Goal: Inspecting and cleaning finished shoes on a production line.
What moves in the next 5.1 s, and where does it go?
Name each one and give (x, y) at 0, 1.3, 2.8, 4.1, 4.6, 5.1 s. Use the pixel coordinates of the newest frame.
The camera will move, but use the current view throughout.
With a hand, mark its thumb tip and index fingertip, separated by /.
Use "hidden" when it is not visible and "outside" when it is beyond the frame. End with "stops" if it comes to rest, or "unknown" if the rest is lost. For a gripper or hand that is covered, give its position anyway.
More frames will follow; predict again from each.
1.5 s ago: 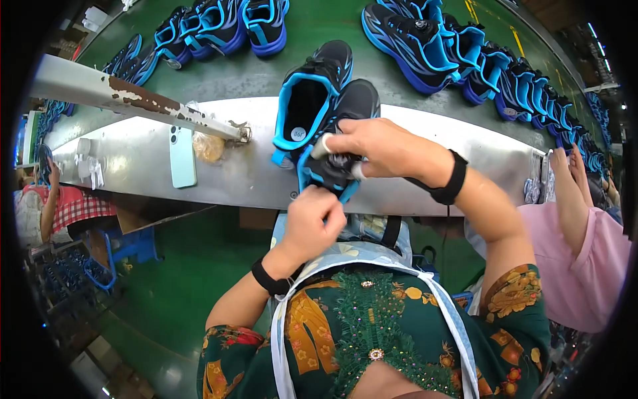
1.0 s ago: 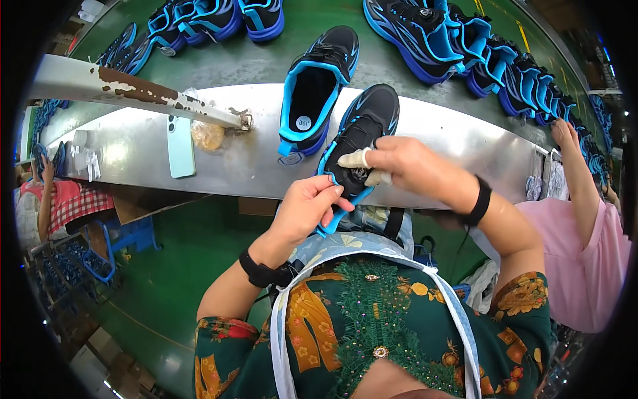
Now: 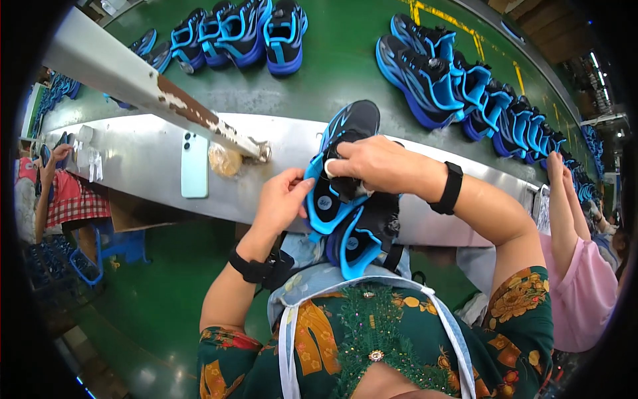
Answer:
black and blue sneaker: (367, 227) (388, 206) stops
left hand: (313, 181)/(313, 186) (355, 195)/(358, 179) (340, 191)/(353, 169) (345, 190)/(356, 171) (348, 191)/(357, 169) (346, 191)/(358, 165)
right hand: (363, 182)/(336, 171) (383, 239)/(384, 220) (385, 247)/(396, 222) (388, 239)/(398, 216) (391, 237)/(395, 215) (388, 236)/(402, 214)

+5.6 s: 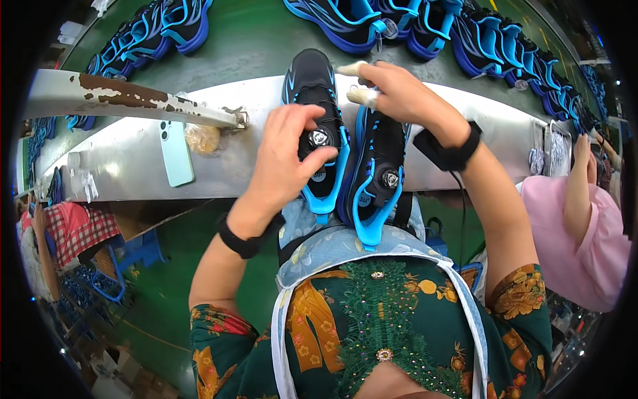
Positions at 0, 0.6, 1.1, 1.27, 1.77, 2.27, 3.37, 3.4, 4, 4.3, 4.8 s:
black and blue sneaker: (315, 128) (312, 129) (313, 129) (309, 126) (307, 123) (315, 127) (321, 125) (321, 125) (311, 115) (285, 125) (257, 70)
black and blue sneaker: (378, 165) (378, 165) (378, 165) (378, 165) (378, 165) (378, 165) (392, 147) (391, 146) (382, 154) (327, 185) outside
black and blue sneaker: (334, 24) (334, 24) (334, 24) (334, 24) (334, 24) (334, 24) (334, 24) (334, 24) (334, 24) (264, 16) (378, 45)
black and blue sneaker: hidden hidden hidden hidden hidden hidden hidden hidden outside outside (378, 2)
left hand: (321, 146)/(324, 109) (322, 157)/(333, 120) (319, 160)/(313, 119) (315, 162)/(324, 142) (301, 164)/(318, 169) (304, 168)/(326, 167) (379, 184)/(389, 181) (380, 183)/(390, 180) (357, 190)/(366, 136) (268, 214)/(297, 178) (248, 35)/(249, 5)
right hand: (353, 97)/(344, 69) (329, 100)/(326, 72) (329, 101)/(324, 71) (328, 98)/(321, 69) (327, 156)/(300, 137) (333, 136)/(328, 117) (393, 174)/(390, 149) (390, 171)/(390, 151) (309, 15)/outside (283, 3)/outside (403, 35)/(396, 10)

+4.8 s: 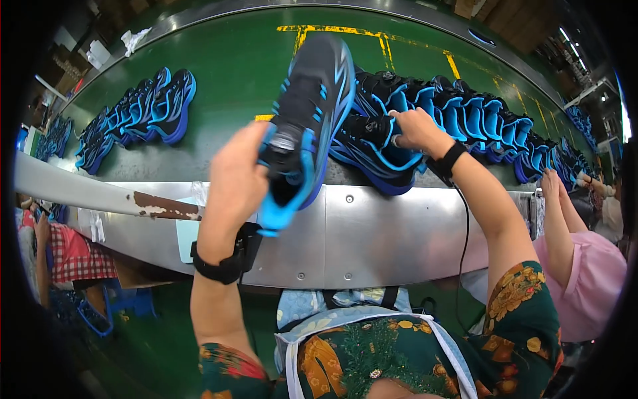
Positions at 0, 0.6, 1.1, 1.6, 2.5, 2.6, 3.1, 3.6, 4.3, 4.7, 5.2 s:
black and blue sneaker: (271, 182) (248, 120) (250, 129) (247, 126) (205, 105) stops
black and blue sneaker: (305, 128) (314, 123) (299, 89) (291, 87) (270, 96) stops
black and blue sneaker: (374, 152) (400, 222) (399, 237) (407, 231) (407, 231) (407, 231) (407, 236) (373, 234) (373, 234) (373, 234) (367, 228)
black and blue sneaker: (377, 106) (409, 169) (420, 183) (423, 186) (423, 186) (423, 186) (416, 185) (406, 234) (417, 245) (425, 265) (425, 265)
left hand: (265, 155)/(267, 127) (269, 136)/(274, 109) (319, 252)/(329, 234) (244, 163)/(233, 161) (359, 311)/(358, 289) (376, 308)/(379, 290) (407, 283)/(405, 274) (400, 294)/(401, 292) (406, 271)/(407, 280) (437, 322)/(434, 303) (371, 284)/(366, 272)
right hand: (395, 142)/(391, 116) (444, 228)/(431, 207) (446, 251)/(445, 240) (310, 119)/(306, 96) (364, 326)/(347, 324) (383, 328)/(369, 329) (440, 251)/(446, 238) (449, 254)/(435, 222) (422, 269)/(417, 248) (445, 325)/(434, 313) (429, 210)/(416, 194)

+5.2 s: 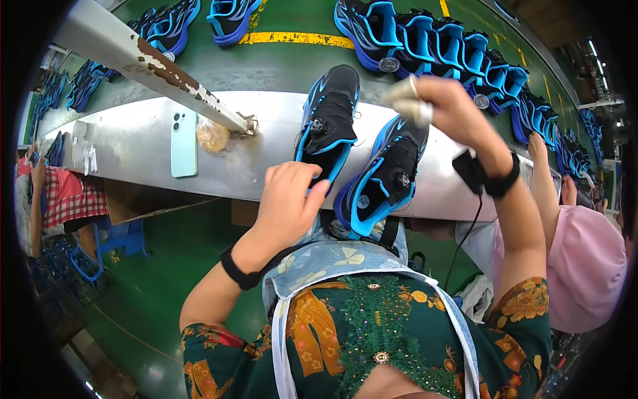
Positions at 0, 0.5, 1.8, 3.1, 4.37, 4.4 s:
black and blue sneaker: (327, 125) (327, 132) (337, 141) (343, 141) stops
black and blue sneaker: (385, 175) (385, 175) (385, 175) (417, 171) stops
left hand: (330, 193)/(326, 179) (308, 165)/(314, 158) (345, 162)/(355, 150) (339, 162)/(359, 146) (345, 155)/(362, 134) (345, 154)/(362, 134)
right hand: (397, 114)/(384, 96) (367, 155)/(338, 147) (418, 165)/(412, 153) (398, 196)/(407, 180) (404, 195)/(417, 172) (404, 194)/(417, 171)

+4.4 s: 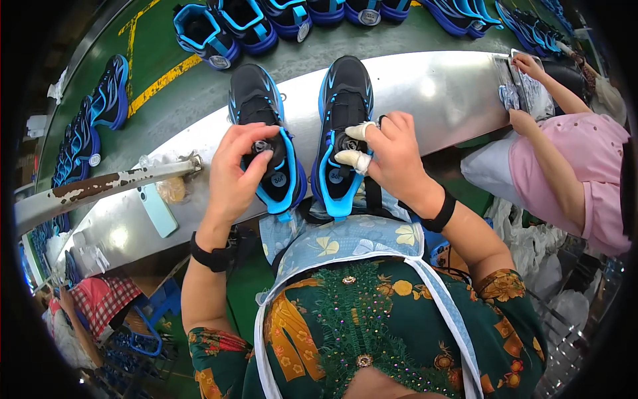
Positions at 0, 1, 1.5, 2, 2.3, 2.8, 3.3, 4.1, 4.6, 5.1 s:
black and blue sneaker: (266, 138) (272, 134) (272, 134) (272, 134) (272, 134) (272, 134) (301, 132) (303, 143) stops
black and blue sneaker: (343, 135) (349, 128) (357, 135) (363, 133) (370, 135) (379, 134) (380, 149) stops
left hand: (264, 157)/(270, 128) (348, 154)/(358, 163) (353, 162)/(358, 167) (354, 169)/(365, 170) (365, 169)/(375, 174) (383, 196)/(386, 198) (311, 163)/(329, 140) (316, 180)/(323, 182) (316, 184)/(331, 181) (323, 182)/(338, 179)
right hand: (347, 161)/(347, 133) (347, 109)/(340, 94) (380, 160)/(345, 131) (372, 162)/(370, 138) (372, 159)/(376, 138) (390, 156)/(385, 131) (304, 107)/(282, 79) (306, 116)/(287, 93) (335, 161)/(325, 145) (328, 170)/(319, 151)

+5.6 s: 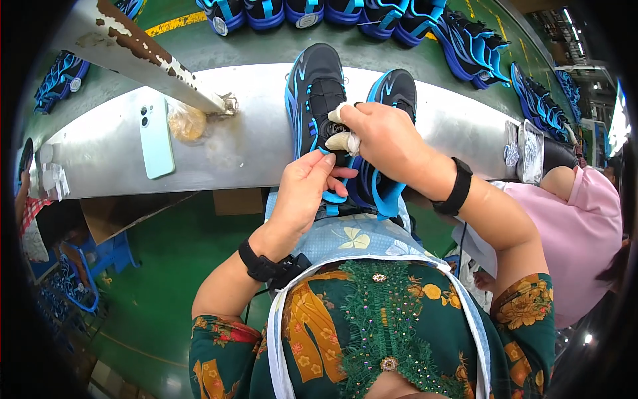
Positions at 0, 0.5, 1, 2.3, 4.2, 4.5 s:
black and blue sneaker: (319, 118) (325, 123) (326, 127) (331, 122) (339, 132) (344, 139)
left hand: (330, 155)/(344, 157) (333, 145)/(340, 161) (313, 174)/(323, 171) (305, 160)/(322, 150) (329, 160)/(345, 173) (337, 203)/(331, 173)
right hand: (344, 138)/(338, 118) (341, 92)/(328, 69) (353, 89)/(338, 76) (322, 96)/(307, 104) (366, 162)/(348, 144) (432, 155)/(429, 121)

